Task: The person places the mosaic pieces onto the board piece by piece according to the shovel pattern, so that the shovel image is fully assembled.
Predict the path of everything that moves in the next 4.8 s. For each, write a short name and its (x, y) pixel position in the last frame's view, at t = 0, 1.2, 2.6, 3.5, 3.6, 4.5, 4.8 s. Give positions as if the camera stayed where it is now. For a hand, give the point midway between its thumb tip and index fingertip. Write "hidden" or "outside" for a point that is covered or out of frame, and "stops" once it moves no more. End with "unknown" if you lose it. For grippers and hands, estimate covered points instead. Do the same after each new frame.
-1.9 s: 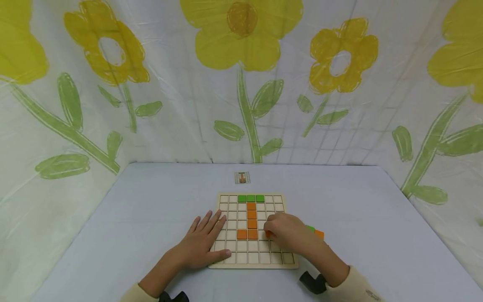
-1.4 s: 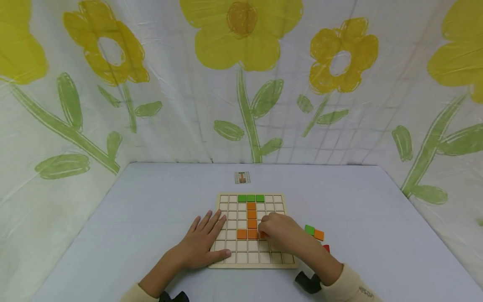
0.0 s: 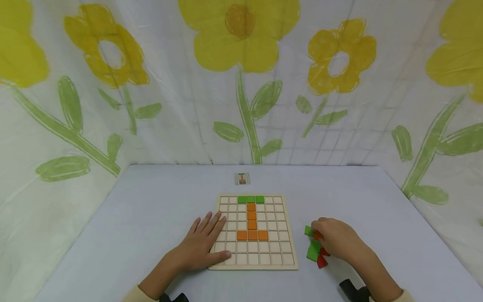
orange square tile: (318, 235) (311, 235) (276, 233) (253, 245) stops
right hand: (315, 240) (306, 237) (272, 235) (249, 247) (248, 249) (253, 257) (276, 241)

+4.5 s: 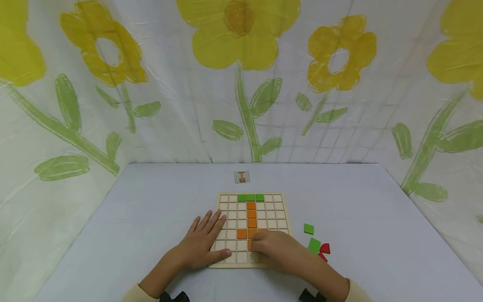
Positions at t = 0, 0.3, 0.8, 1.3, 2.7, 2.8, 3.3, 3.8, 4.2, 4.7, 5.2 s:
green square tile: (309, 228) (308, 228) (307, 227) (306, 226) (292, 230) (291, 231) (277, 232) (257, 241) (246, 245) stops
right hand: (253, 255) (276, 239) (300, 230) (301, 230) (285, 234) (284, 235) (271, 237) (252, 244) (242, 249) (238, 250) (267, 267)

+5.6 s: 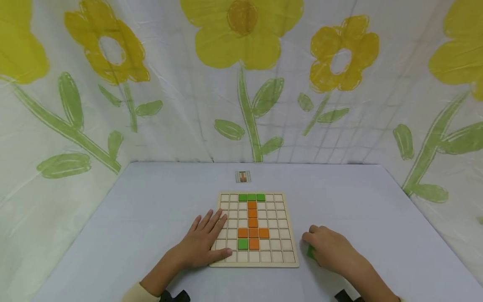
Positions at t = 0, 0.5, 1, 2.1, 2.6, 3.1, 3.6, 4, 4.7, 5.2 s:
green square tile: (312, 246) (312, 242) (310, 241) (297, 238) (287, 239) (270, 241) (262, 244) (263, 247) (263, 245) (264, 243)
right hand: (306, 248) (306, 244) (306, 243) (293, 241) (283, 242) (266, 244) (259, 247) (260, 248) (260, 253) (265, 267)

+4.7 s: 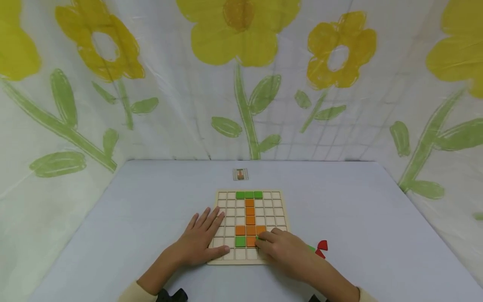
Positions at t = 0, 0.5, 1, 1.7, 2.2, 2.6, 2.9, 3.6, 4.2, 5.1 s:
green square tile: (312, 248) (312, 248) (312, 248) (312, 248) (305, 234) (301, 233) (298, 234) (271, 239) (256, 246) (251, 254)
red quarter-circle tile: (322, 245) (322, 245) (322, 245) (326, 232) (315, 230) stops
red quarter-circle tile: (320, 253) (320, 253) (320, 253) (325, 238) (315, 235) hidden hidden hidden (313, 243) (313, 243)
right hand: (257, 251) (263, 265) (290, 285) (315, 239) (306, 237) (298, 237) (294, 237) (267, 242) (252, 251) (246, 261)

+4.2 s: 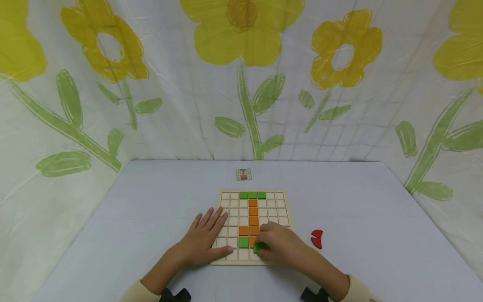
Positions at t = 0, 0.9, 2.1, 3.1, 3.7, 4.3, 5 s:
red quarter-circle tile: (317, 233) (317, 233) (314, 233) (300, 232) (275, 241) (261, 247) (244, 253)
right hand: (255, 252) (249, 262) (312, 237) (296, 235) (271, 246) (256, 255) (238, 259)

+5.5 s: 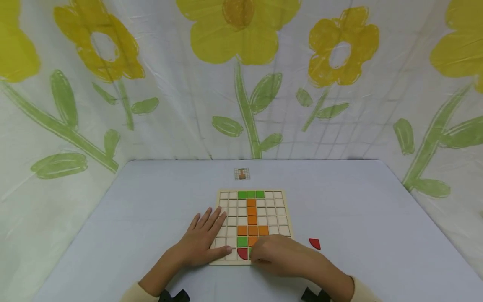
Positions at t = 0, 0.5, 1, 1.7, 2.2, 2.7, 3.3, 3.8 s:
red quarter-circle tile: (315, 243) (315, 242) (314, 237) (308, 241) (303, 238) (300, 238) (282, 246) hidden
right hand: (254, 267) (312, 249) (310, 242) (301, 244) (296, 247) (293, 244) (276, 252) unknown

